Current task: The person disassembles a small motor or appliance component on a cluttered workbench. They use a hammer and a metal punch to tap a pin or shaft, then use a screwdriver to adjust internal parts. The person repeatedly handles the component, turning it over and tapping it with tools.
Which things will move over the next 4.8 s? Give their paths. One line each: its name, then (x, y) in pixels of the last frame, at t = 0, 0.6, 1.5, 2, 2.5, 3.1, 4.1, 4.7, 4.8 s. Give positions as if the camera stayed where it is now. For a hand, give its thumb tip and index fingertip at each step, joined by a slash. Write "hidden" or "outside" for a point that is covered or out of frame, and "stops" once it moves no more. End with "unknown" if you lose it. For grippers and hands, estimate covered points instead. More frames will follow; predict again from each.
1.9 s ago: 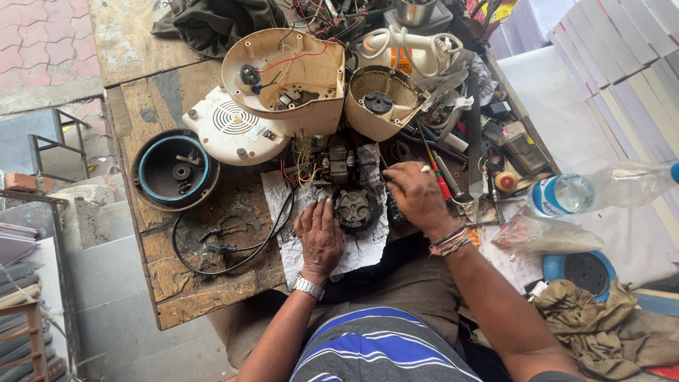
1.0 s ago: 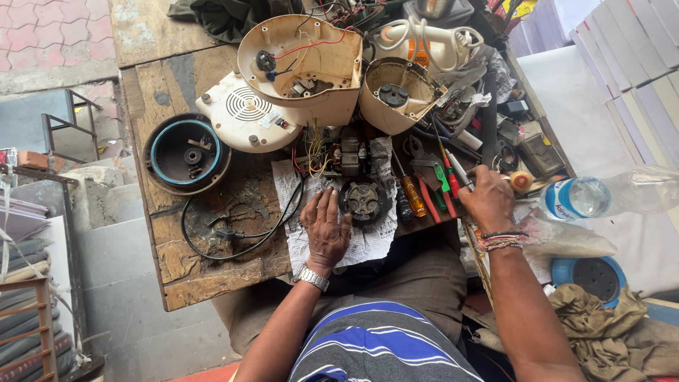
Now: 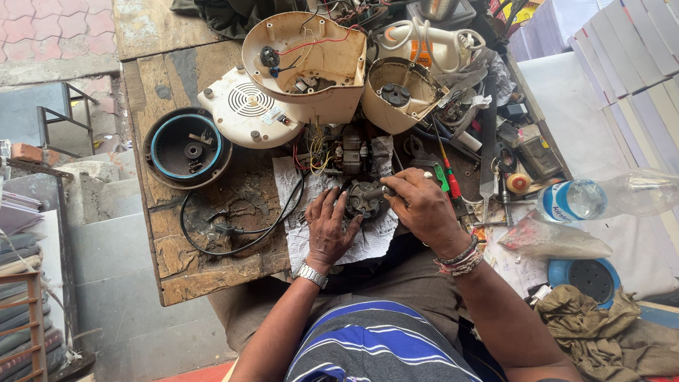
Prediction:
thick grey metal rod tool: (388, 190) (375, 187) (467, 169) (466, 173) stops
right hand: (386, 197)/(384, 179) (374, 194)/(368, 175) (467, 185)/(479, 176) (457, 179)/(474, 150) (510, 92)/(515, 75) (497, 107)/(493, 87) (471, 107)/(467, 106) (511, 62)/(515, 57) (504, 58)/(518, 47)

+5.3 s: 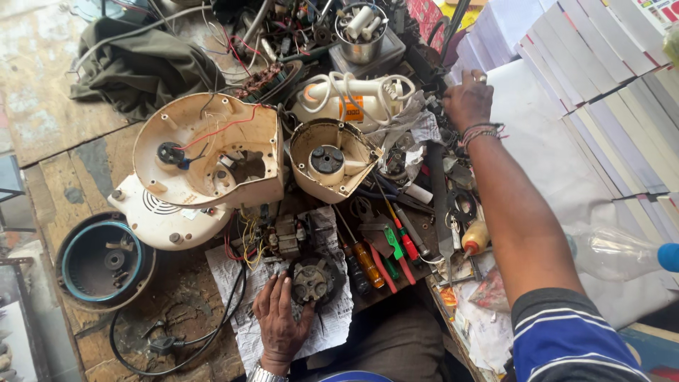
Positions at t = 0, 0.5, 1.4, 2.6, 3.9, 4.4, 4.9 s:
thin metal punch: hidden hidden (318, 358) (244, 322) (244, 327) (244, 331) (257, 333)
left hand: (312, 301)/(286, 278) (311, 298)/(287, 275) (321, 353)/(317, 333) (235, 320)/(239, 315) (241, 328)/(245, 320) (242, 333)/(243, 324) (257, 335)/(259, 323)
right hand: (447, 100)/(446, 96) (450, 106)/(462, 93) (323, 375)/(322, 360) (411, 276)/(387, 269) (327, 240)/(333, 219) (348, 206)/(350, 194) (350, 214)/(364, 203)

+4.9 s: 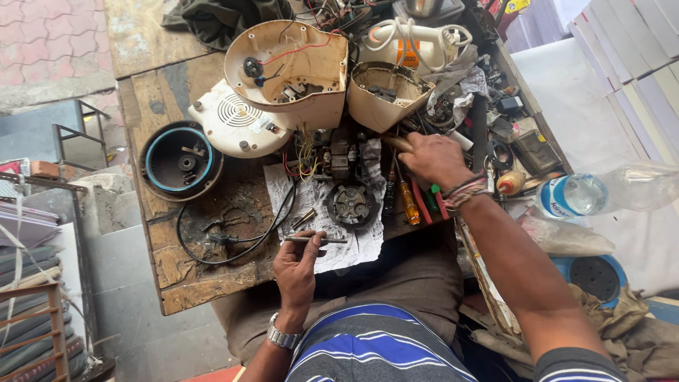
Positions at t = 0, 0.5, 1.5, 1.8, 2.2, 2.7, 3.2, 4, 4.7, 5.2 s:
ball-peen hammer with wooden handle: (401, 143) (416, 167) (430, 191) (437, 202) (464, 213) (456, 216) (464, 211) (446, 221) (454, 213) (401, 195)
thin metal punch: (315, 240) (326, 203) (359, 190) (365, 187) (387, 203) (387, 202) (384, 199) (318, 181) (296, 205) (299, 210)
left hand: (316, 240)/(317, 233) (338, 208)/(337, 200) (367, 198)/(366, 189) (369, 195)/(370, 188) (377, 206)/(380, 205) (376, 204)/(373, 206) (371, 207)/(371, 208) (329, 190)/(329, 187) (303, 206)/(305, 203) (309, 212)/(309, 208)
right hand: (403, 156)/(416, 149) (441, 190)/(427, 182) (410, 216)/(420, 203) (424, 228)/(429, 214) (440, 232)/(445, 215) (452, 234)/(451, 214) (455, 231)/(460, 211) (441, 242)/(446, 212) (444, 236)/(456, 205) (395, 212)/(404, 181)

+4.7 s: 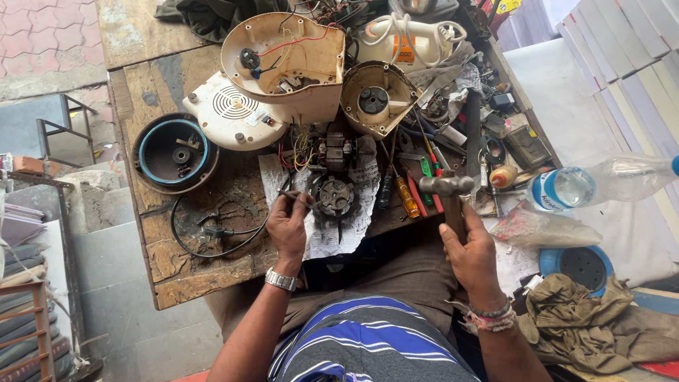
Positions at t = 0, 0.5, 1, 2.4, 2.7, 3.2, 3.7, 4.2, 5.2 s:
ball-peen hammer with wooden handle: (451, 204) (398, 187) (421, 172) (452, 194) (472, 197) (440, 214) (414, 223) (421, 208) (401, 180)
thin metal punch: (294, 195) (297, 199) (293, 201) (389, 208) (383, 209) (374, 210) (345, 211) (353, 219) (354, 208)
black-handled screwdriver: (386, 185) (386, 185) (386, 185) (394, 177) (419, 173) (465, 146) stops
red-handled pliers: (422, 192) (422, 192) (422, 192) (422, 192) (422, 192) (422, 192) (422, 192) (430, 175) (437, 173)
crumpled printed paper sheet: (321, 222) (321, 222) (321, 222) (321, 222) (321, 222) (321, 222) (317, 206) (313, 208) (309, 209)
left hand: (301, 197)/(303, 194) (308, 201)/(308, 197) (298, 199)/(299, 195) (389, 212)/(374, 208) (427, 199)/(414, 212) (385, 213)/(368, 207) (350, 208)/(348, 221) (363, 216)/(356, 210) (354, 211)/(354, 204)
right hand: (441, 226)/(453, 196) (392, 204)/(402, 173) (430, 181)/(424, 171) (457, 211)/(451, 192) (477, 214)/(468, 198) (441, 233)/(442, 212) (413, 240)/(422, 220) (419, 228)/(432, 205) (397, 199)/(410, 170)

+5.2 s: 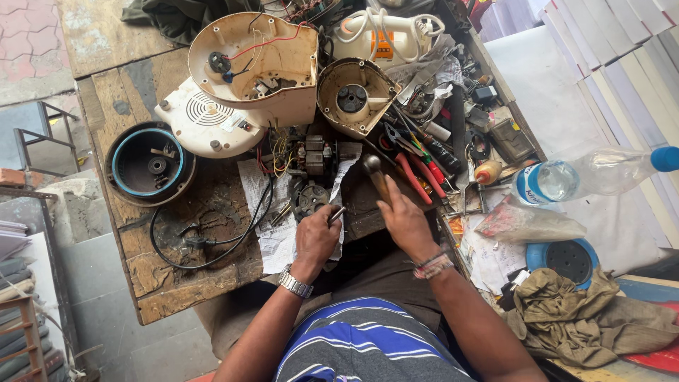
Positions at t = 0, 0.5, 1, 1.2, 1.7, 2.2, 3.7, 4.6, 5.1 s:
ball-peen hammer with wooden handle: (381, 184) (373, 194) (406, 201) (415, 217) (412, 238) (393, 218) (385, 222) (415, 221) (398, 220)
thin metal punch: (336, 214) (311, 244) (334, 251) (304, 227) (310, 233) (361, 255) (319, 213) (311, 216) (309, 194)
round dark metal motor end cover: (311, 199) (316, 203) (313, 203) (316, 202) (315, 204) (315, 204) (314, 207) (330, 211) (330, 211)
crumpled printed paper sheet: (287, 221) (296, 214) (295, 227) (299, 219) (297, 217) (301, 228) (303, 224) (315, 236) (315, 236)
left hand: (337, 218)/(336, 210) (319, 239)/(309, 217) (336, 252)/(330, 249) (314, 224)/(311, 229) (318, 227)/(314, 242) (366, 264)/(370, 219) (330, 217)/(303, 211) (324, 221)/(316, 218) (321, 197)/(324, 192)
right hand: (379, 204)/(389, 174) (378, 201)/(371, 192) (408, 222)/(409, 203) (414, 238)/(423, 211) (415, 259)/(420, 232) (394, 245)/(402, 215) (386, 243)/(391, 217) (417, 242)/(425, 220) (399, 240)/(407, 216)

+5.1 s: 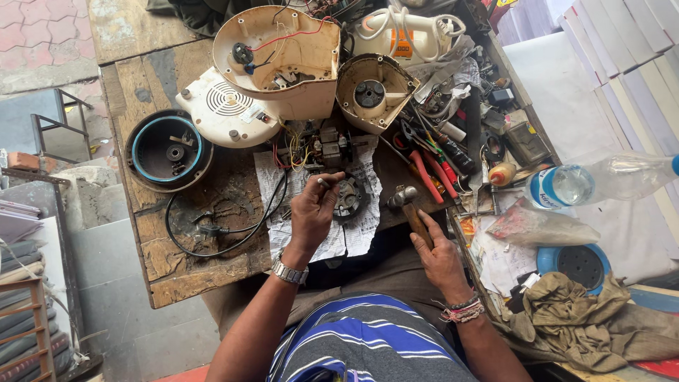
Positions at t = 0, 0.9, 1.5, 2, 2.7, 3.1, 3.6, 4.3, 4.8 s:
ball-peen hammer with wooden handle: (412, 214) (415, 211) (385, 171) (321, 158) (337, 174) (378, 202) (431, 205) (439, 231) (488, 253)
thin metal punch: (325, 184) (317, 179) (323, 175) (322, 172) (324, 185) (329, 184) (331, 188) (378, 202) (368, 201)
left hand: (337, 187)/(340, 182) (320, 176)/(323, 175) (334, 178)/(332, 181) (338, 179)/(333, 178) (334, 183)/(333, 183) (336, 191)/(334, 185) (341, 193)/(340, 188) (365, 200)/(371, 189) (362, 199)/(364, 192)
right hand: (412, 234)/(421, 211) (417, 230)/(425, 208) (393, 197)/(390, 158) (337, 181)/(317, 135) (358, 208)/(347, 164) (414, 195)/(407, 179) (434, 233)/(441, 210) (432, 260)/(440, 229) (447, 252)/(446, 254)

